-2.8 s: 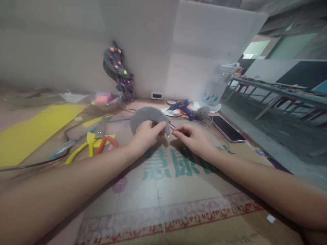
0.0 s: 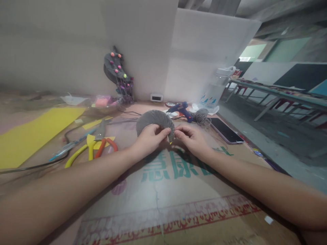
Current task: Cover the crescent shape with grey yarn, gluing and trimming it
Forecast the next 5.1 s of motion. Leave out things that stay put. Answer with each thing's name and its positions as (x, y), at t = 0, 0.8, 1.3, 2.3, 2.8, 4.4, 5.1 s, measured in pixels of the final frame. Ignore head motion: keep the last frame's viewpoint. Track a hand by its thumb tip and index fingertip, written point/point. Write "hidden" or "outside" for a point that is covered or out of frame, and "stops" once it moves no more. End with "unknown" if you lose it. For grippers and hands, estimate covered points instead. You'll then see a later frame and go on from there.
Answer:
grey yarn-wrapped crescent: (155, 117) (153, 117) (153, 117) (159, 109) (156, 107) (153, 109) (152, 108)
blue hot glue gun: (180, 108) (180, 108) (180, 108) (180, 108) (180, 108) hidden (194, 134)
left hand: (172, 128)/(166, 139) (170, 126)/(164, 137) (170, 127)/(164, 138) (167, 126)/(169, 128) (164, 120)/(160, 131) (161, 119)/(159, 126) (159, 118)/(157, 126)

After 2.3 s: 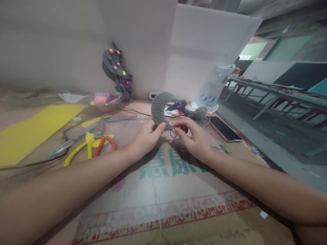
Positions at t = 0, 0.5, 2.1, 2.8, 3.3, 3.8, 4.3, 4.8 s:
grey yarn-wrapped crescent: (158, 107) (155, 105) (152, 107) stops
blue hot glue gun: (179, 106) (179, 106) hidden (192, 132) stops
left hand: (166, 124)/(168, 126) (163, 118)/(159, 129) (160, 117)/(158, 124) stops

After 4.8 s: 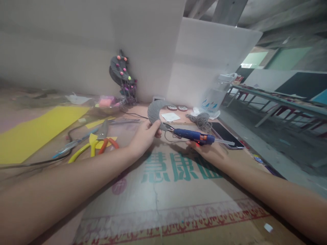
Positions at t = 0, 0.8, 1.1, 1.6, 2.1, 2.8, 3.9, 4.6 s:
grey yarn-wrapped crescent: (154, 111) (152, 110) (153, 110) (155, 110) (156, 111) (156, 110) (162, 115) (159, 109)
blue hot glue gun: (194, 137) (195, 136) (194, 136) (199, 123) (182, 109) stops
left hand: (162, 121)/(160, 128) (162, 120)/(159, 127) (163, 120)/(159, 128) (164, 121)/(160, 129) (164, 121)/(162, 129) (164, 121)/(161, 129) (175, 139)/(170, 127) (174, 134)/(167, 124)
right hand: (187, 141)/(189, 144) (188, 139)/(189, 140) (187, 140)/(187, 141) (193, 127)/(192, 137) (178, 113)/(180, 113) (180, 128)/(180, 129) (184, 129)/(181, 133) (184, 130)/(182, 135)

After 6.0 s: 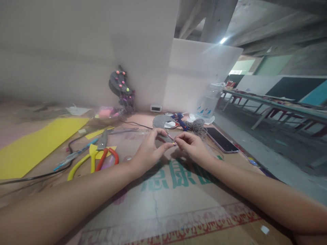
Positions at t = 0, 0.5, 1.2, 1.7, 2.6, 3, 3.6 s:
grey yarn-wrapped crescent: (159, 122) (156, 119) (186, 131) (166, 133) (152, 126) stops
left hand: (171, 143)/(166, 136) (159, 133)/(160, 129) (170, 143)/(172, 131) (171, 143)/(171, 148) (167, 137)/(158, 148) (166, 135)/(160, 146) (165, 135)/(160, 146)
right hand: (175, 140)/(176, 144) (177, 135)/(173, 135) (173, 143)/(173, 146) (173, 144)/(174, 147) (176, 135)/(176, 138) (183, 128)/(183, 119) (178, 125)/(179, 121)

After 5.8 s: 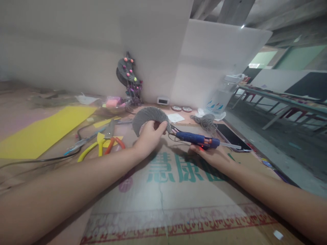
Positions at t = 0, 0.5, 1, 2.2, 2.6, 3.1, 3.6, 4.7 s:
blue hot glue gun: (197, 140) (197, 140) (197, 140) (204, 126) (193, 112) (183, 113) stops
right hand: (190, 145)/(194, 149) (190, 145)/(192, 150) (190, 145)/(193, 148) (198, 130)/(194, 137) (190, 116)/(191, 117) (182, 117)/(184, 116) (188, 130)/(186, 131) (182, 137)/(183, 135)

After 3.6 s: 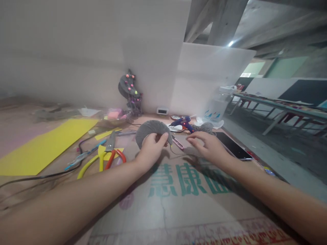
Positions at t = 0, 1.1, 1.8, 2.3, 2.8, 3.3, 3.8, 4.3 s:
grey yarn-wrapped crescent: (152, 127) (154, 128) (158, 130) stops
left hand: (167, 133)/(166, 144) (169, 136)/(167, 147) (174, 140)/(169, 151) (173, 139)/(169, 150) (174, 139)/(170, 150) (173, 138)/(170, 149) (174, 139)/(171, 150) (175, 141)/(171, 152)
right hand: (188, 140)/(186, 141) (182, 147)/(183, 145) (179, 150)/(177, 152) (179, 150)/(177, 153) (181, 148)/(176, 148) (178, 152)/(175, 154) (179, 150)/(177, 155) (183, 143)/(178, 143)

